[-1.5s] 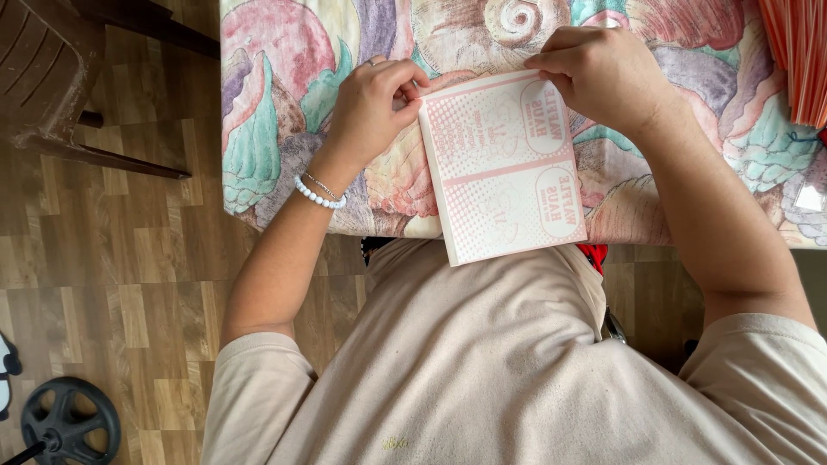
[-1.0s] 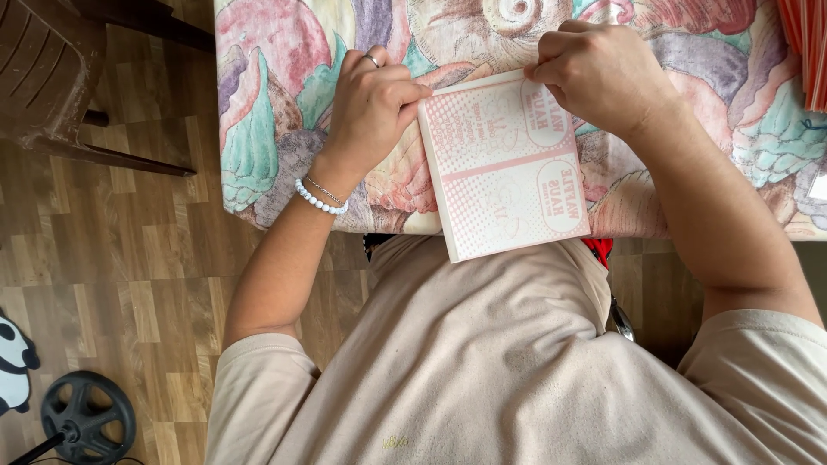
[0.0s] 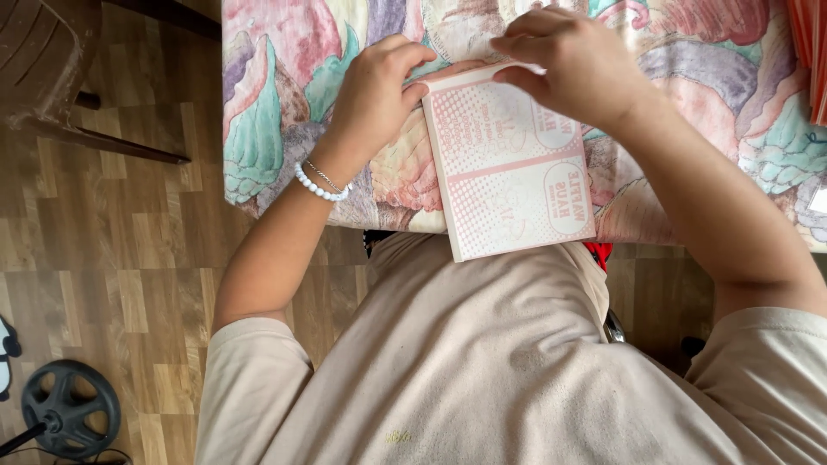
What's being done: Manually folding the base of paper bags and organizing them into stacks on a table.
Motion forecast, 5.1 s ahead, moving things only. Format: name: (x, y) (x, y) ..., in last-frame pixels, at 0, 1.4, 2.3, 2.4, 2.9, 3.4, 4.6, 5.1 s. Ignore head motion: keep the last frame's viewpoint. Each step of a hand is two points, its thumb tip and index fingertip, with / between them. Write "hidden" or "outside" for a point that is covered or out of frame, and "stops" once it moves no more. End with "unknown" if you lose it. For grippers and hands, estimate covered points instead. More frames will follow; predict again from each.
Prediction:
left hand: (425, 86)/(433, 56) (429, 110)/(442, 71) (424, 126)/(440, 102) (426, 128)/(447, 102) (433, 120)/(453, 91) (434, 111)/(462, 77) (444, 136)/(454, 87) (473, 138)/(467, 77)
right hand: (497, 73)/(494, 47) (461, 90)/(472, 91) (484, 80)/(509, 100) (483, 80)/(510, 99) (530, 66)/(552, 81) (559, 62)/(568, 87) (510, 76)/(549, 86) (520, 76)/(512, 63)

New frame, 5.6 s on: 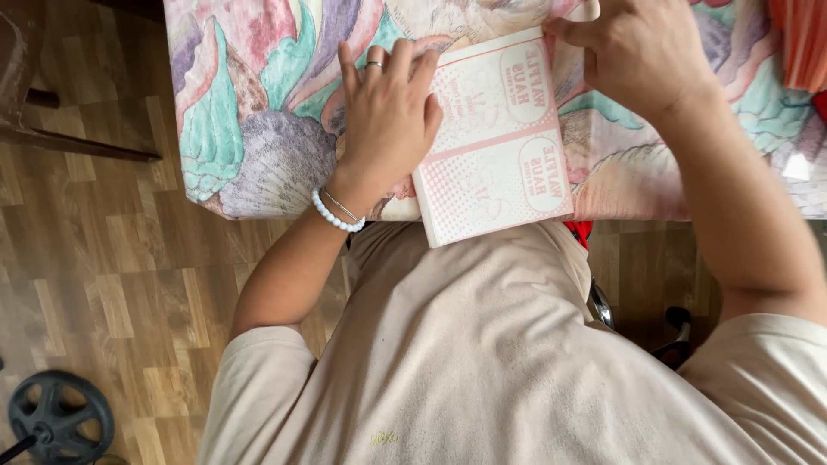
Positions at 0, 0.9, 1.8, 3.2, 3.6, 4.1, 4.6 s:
white paper bag with orange print: (490, 137) (542, 100) (542, 131) (546, 198) (471, 201) (435, 224) (465, 249)
left hand: (430, 94)/(428, 64) (429, 122)/(445, 104) (440, 139)/(447, 124) (484, 182)/(488, 151) (457, 134)/(492, 120) (460, 148)/(457, 46) (450, 185)/(457, 170)
right hand: (605, 40)/(549, 21) (573, 91)/(602, 60) (581, 129)/(611, 92) (601, 174)/(632, 89) (546, 195)/(539, 182) (508, 233)/(519, 243) (530, 225)/(554, 211)

